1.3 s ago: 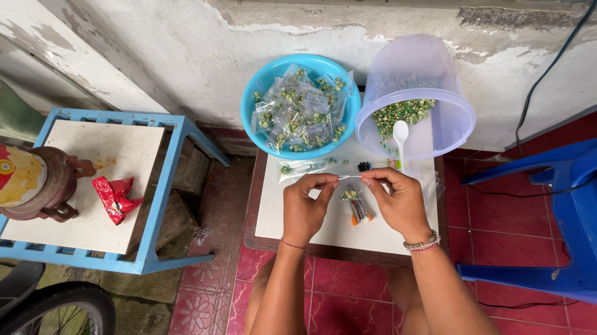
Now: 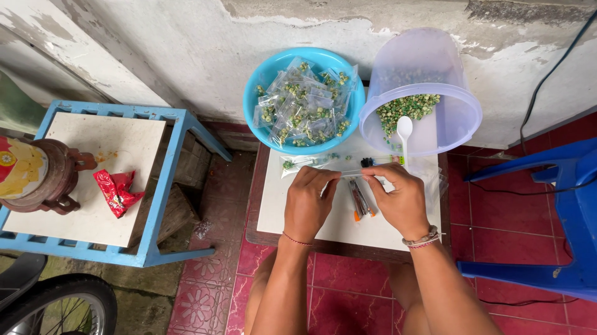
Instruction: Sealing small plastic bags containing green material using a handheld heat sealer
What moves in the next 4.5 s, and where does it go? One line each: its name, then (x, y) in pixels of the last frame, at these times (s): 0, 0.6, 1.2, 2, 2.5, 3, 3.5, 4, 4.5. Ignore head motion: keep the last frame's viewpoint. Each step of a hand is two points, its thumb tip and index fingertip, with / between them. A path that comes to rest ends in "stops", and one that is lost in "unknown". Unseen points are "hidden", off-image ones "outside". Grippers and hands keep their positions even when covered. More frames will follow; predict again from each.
small clear plastic bag of green peas: (350, 178) (351, 176) (353, 178) (352, 182) (353, 178) (353, 175) (338, 177) (334, 178) (344, 178)
left hand: (334, 179)/(339, 174) (332, 177)/(339, 174) (336, 177)/(343, 175) (340, 176)/(339, 169) (341, 173)/(349, 162) (356, 174)/(356, 176) (349, 171)/(353, 181) (346, 168)/(347, 172) (347, 168)/(347, 179)
right hand: (368, 176)/(363, 171) (368, 173)/(362, 173) (371, 175)/(367, 174) (366, 178)/(365, 170) (369, 176)/(362, 170) (364, 178)/(359, 173) (356, 179)/(353, 174) (355, 176)/(356, 171) (359, 174)/(361, 170)

